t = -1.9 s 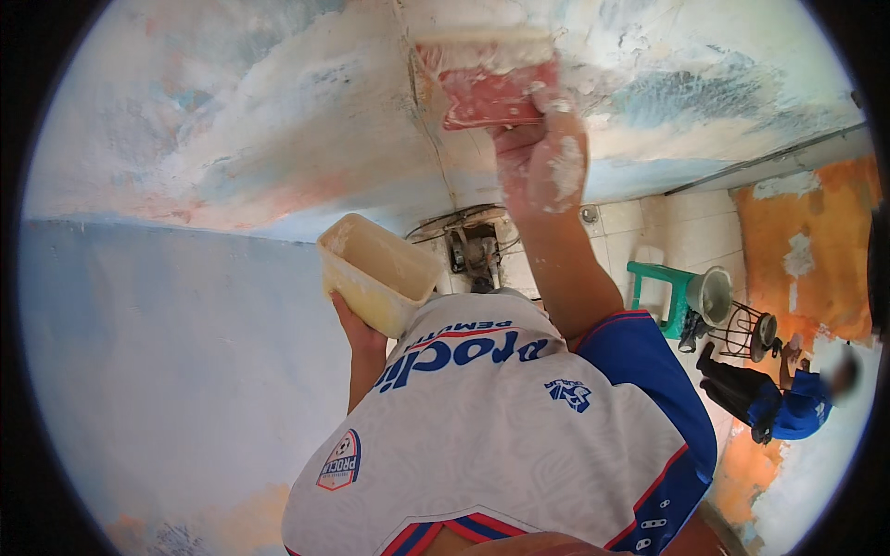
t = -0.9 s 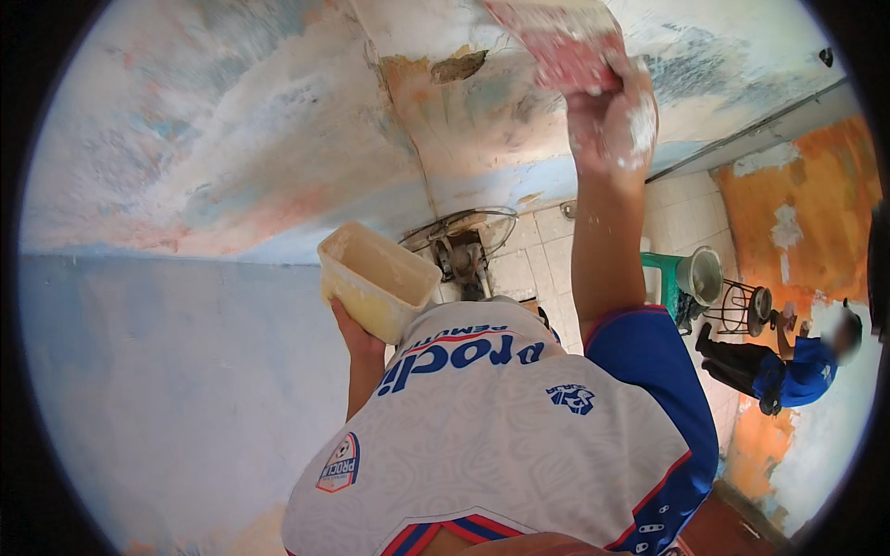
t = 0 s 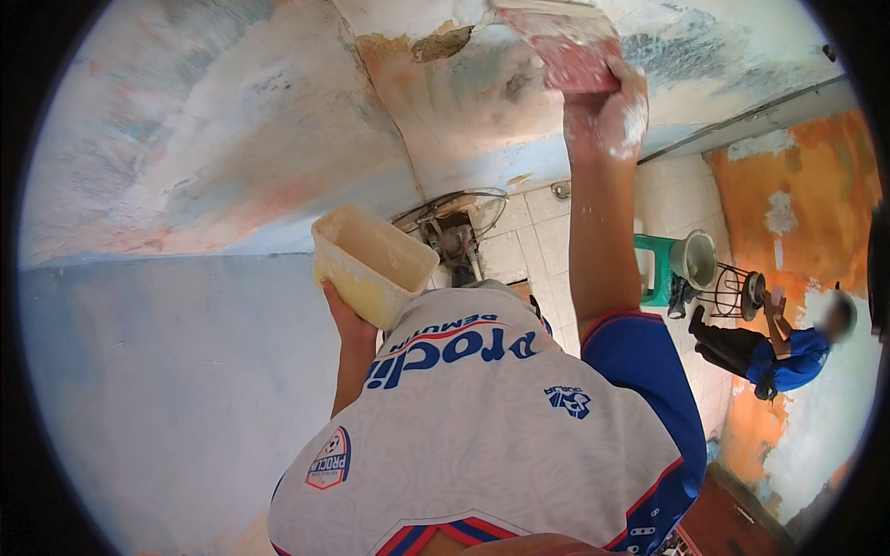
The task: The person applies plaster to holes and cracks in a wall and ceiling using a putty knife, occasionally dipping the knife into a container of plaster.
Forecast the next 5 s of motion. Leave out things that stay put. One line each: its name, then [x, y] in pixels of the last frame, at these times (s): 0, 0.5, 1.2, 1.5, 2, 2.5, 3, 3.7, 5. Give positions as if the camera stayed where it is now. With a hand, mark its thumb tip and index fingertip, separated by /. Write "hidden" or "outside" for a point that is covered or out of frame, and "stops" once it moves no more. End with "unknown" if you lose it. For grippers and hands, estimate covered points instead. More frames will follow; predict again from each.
yellowish plastic plaster tub: [371, 265] [364, 270] [318, 280] [312, 274] [307, 280] [305, 277] [313, 283] stops
red putty knife: [567, 46] [531, 75] [473, 154] [497, 65] [459, 174] [455, 30] [458, 145] [459, 164] [443, 38]
left hand: [324, 283]/[345, 260] [318, 290]/[339, 267] [273, 295]/[295, 274] [269, 287]/[291, 266] [264, 289]/[286, 272] [264, 293]/[284, 274] [269, 295]/[291, 279] [272, 293]/[294, 276] [275, 291]/[297, 273]
right hand: [611, 60]/[598, 58] [565, 75]/[560, 74] [495, 150]/[489, 156] [545, 60]/[521, 53] [480, 165]/[472, 171] [515, 46]/[480, 26] [475, 140]/[474, 146] [490, 159]/[475, 160] [496, 51]/[468, 34]

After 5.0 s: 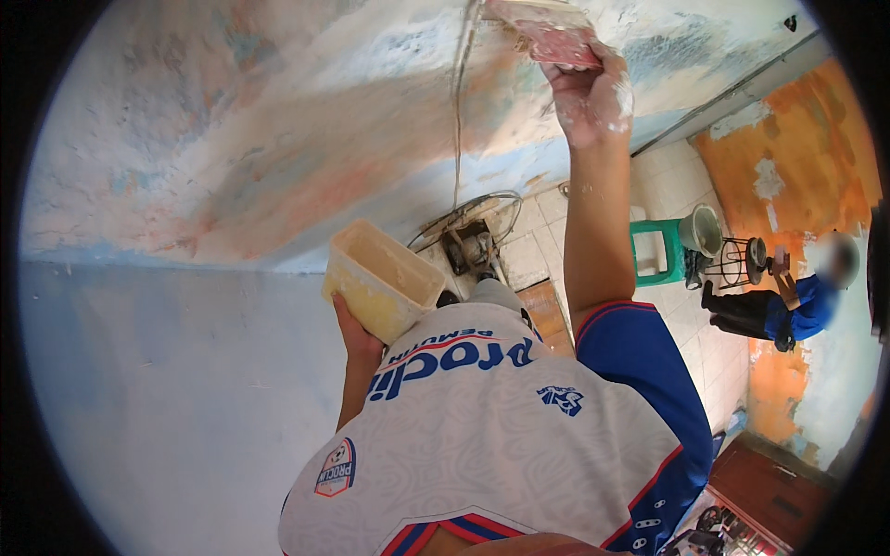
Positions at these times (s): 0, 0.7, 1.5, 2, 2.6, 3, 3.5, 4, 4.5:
yellowish plastic plaster tub: [382, 279] [406, 239] [451, 233] [471, 230] [482, 223] [473, 227] [465, 221] [469, 223] [465, 241]
red putty knife: [553, 33] [546, 174] [533, 164] [530, 162] [531, 162] [529, 166] [531, 170] [549, 176] [542, 171]
left hand: [336, 295]/[357, 276] [345, 250]/[370, 230] unknown
right hand: [595, 47]/[573, 32] [589, 186]/[591, 172] [570, 170]/[557, 143] [548, 162]/[540, 145] [542, 163]/[538, 147] [546, 169]/[541, 151] [563, 165]/[546, 156] [565, 177]/[555, 168] [555, 180]/[547, 172]

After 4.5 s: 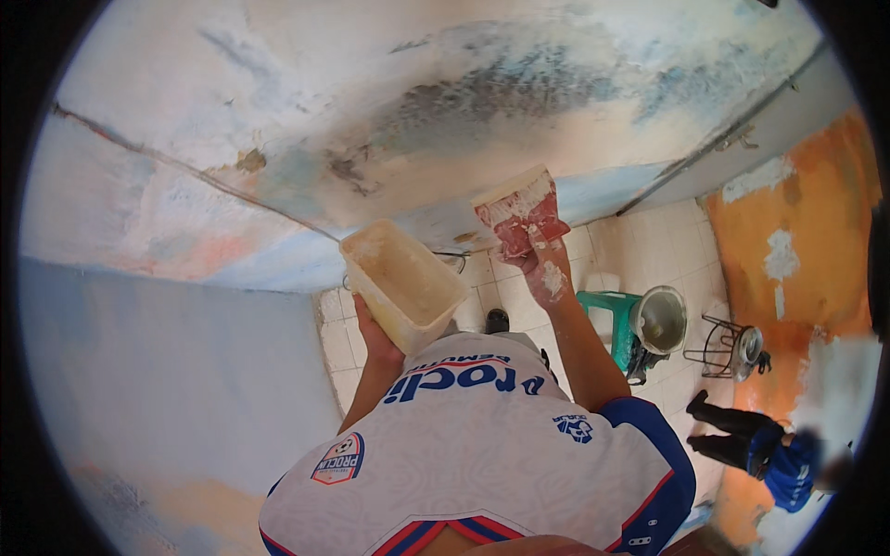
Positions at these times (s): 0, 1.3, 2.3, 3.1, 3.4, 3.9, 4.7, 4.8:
yellowish plastic plaster tub: [400, 284] [473, 208] [517, 211] [535, 207] [521, 211] [498, 218] [486, 227] [490, 229]
red putty knife: [520, 211] [642, 164] [693, 9] [699, 22] [714, 43] [742, 65] [731, 51] [734, 44]
left hand: [360, 292]/[386, 270] [434, 209]/[464, 194] [481, 225]/[500, 200] [497, 217]/[515, 195] unknown
right hand: [534, 229]/[528, 214] [646, 180]/[648, 169] [677, 42]/[689, 9] [692, 54]/[699, 20] [708, 64]/[722, 45] [722, 82]/[739, 65] [709, 73]/[727, 56] [708, 65]/[723, 48]

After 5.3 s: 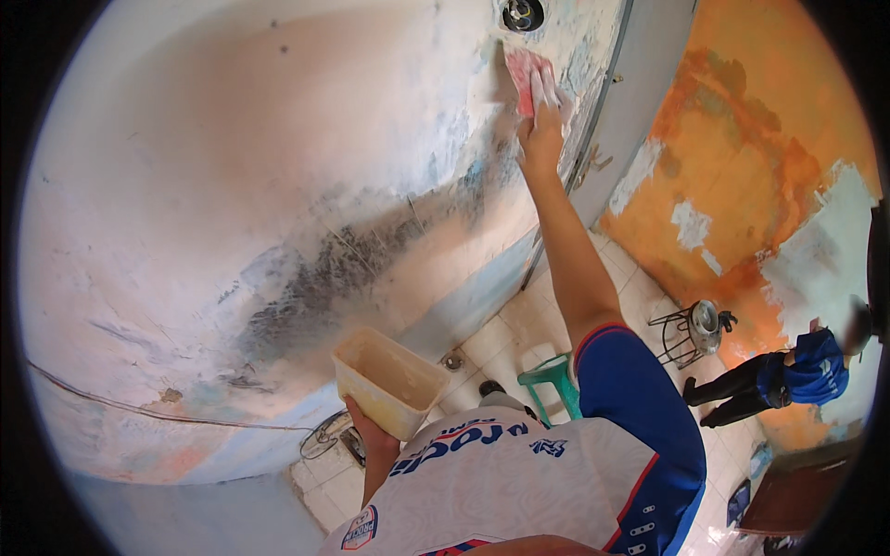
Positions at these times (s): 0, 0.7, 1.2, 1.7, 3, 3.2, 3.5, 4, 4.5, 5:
yellowish plastic plaster tub: [388, 381] [389, 381] [392, 384] [406, 386] [394, 386] [400, 382] [399, 385] [392, 387] [395, 387] [399, 387]
red putty knife: [528, 78] [492, 127] [522, 79] [515, 68] [545, 68] [529, 64] [505, 88] [523, 76] [530, 65] [536, 62]
right hand: [530, 124]/[533, 85] [504, 146]/[505, 124] [515, 125]/[514, 101] [499, 119]/[511, 80] [532, 108]/[542, 91] [523, 99]/[532, 90] [509, 120]/[515, 102] [514, 114]/[520, 105] [528, 115]/[535, 86] [559, 101]/[545, 62]

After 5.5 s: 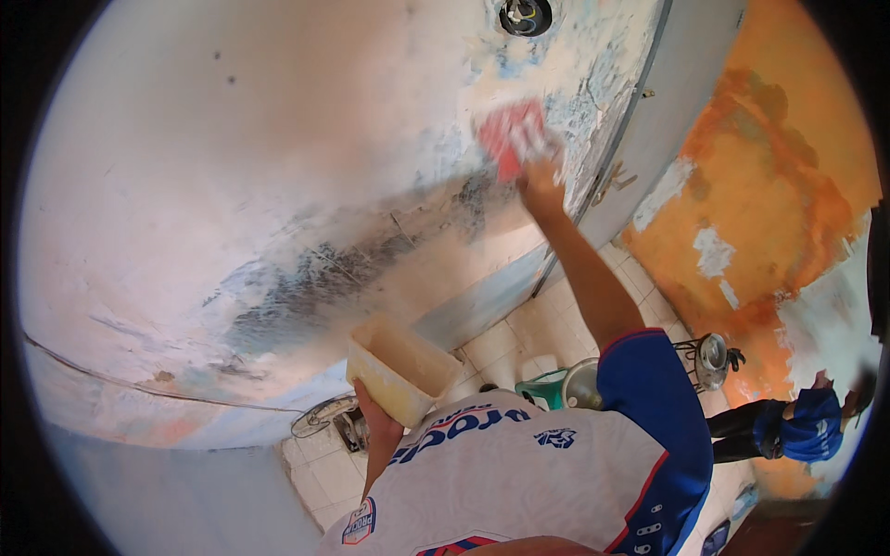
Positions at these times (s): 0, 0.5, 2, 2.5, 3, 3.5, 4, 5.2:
yellowish plastic plaster tub: [402, 368] [423, 362] [331, 424] [340, 447] [333, 456] [323, 461] [313, 458] [305, 472]
red putty knife: [509, 135] [483, 172] [399, 433] [347, 448] [319, 458] [303, 481] [303, 495] hidden
left hand: [357, 382]/[378, 361] [378, 380]/[396, 357] [298, 465]/[302, 426] [294, 482]/[300, 442] [292, 490]/[297, 445] [290, 510]/[281, 450] [289, 511]/[282, 454] [286, 530]/[266, 461]
right hand: [529, 166]/[517, 134] [503, 193]/[499, 170] [434, 446]/[414, 432] [384, 443]/[344, 422] [360, 457]/[320, 449] [359, 484]/[310, 481] [352, 502]/[306, 497] [354, 500]/[326, 496]

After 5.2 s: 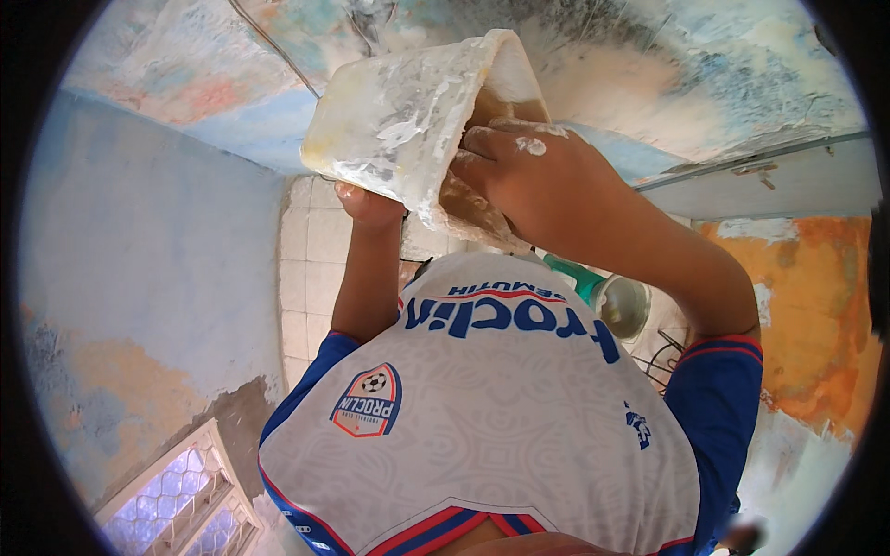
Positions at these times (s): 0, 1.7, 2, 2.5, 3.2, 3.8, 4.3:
yellowish plastic plaster tub: [424, 132] [533, 124] [588, 149] [585, 154] [531, 141] [542, 128] [580, 124]
red putty knife: hidden [656, 133] [699, 158] [700, 178] [673, 192] [699, 184] [822, 164]
left hand: [325, 199]/[370, 100] [461, 128]/[484, 102] [541, 132]/[557, 122] [551, 132]/[563, 128] [495, 123]/[511, 120] [515, 120]/[530, 113] [546, 126]/[569, 112]
right hand: [497, 186]/[460, 160] [702, 142]/[680, 116] [724, 172]/[708, 150] [717, 192]/[704, 176] [672, 197]/[669, 192] [699, 188]/[699, 184] [819, 175]/[819, 168]

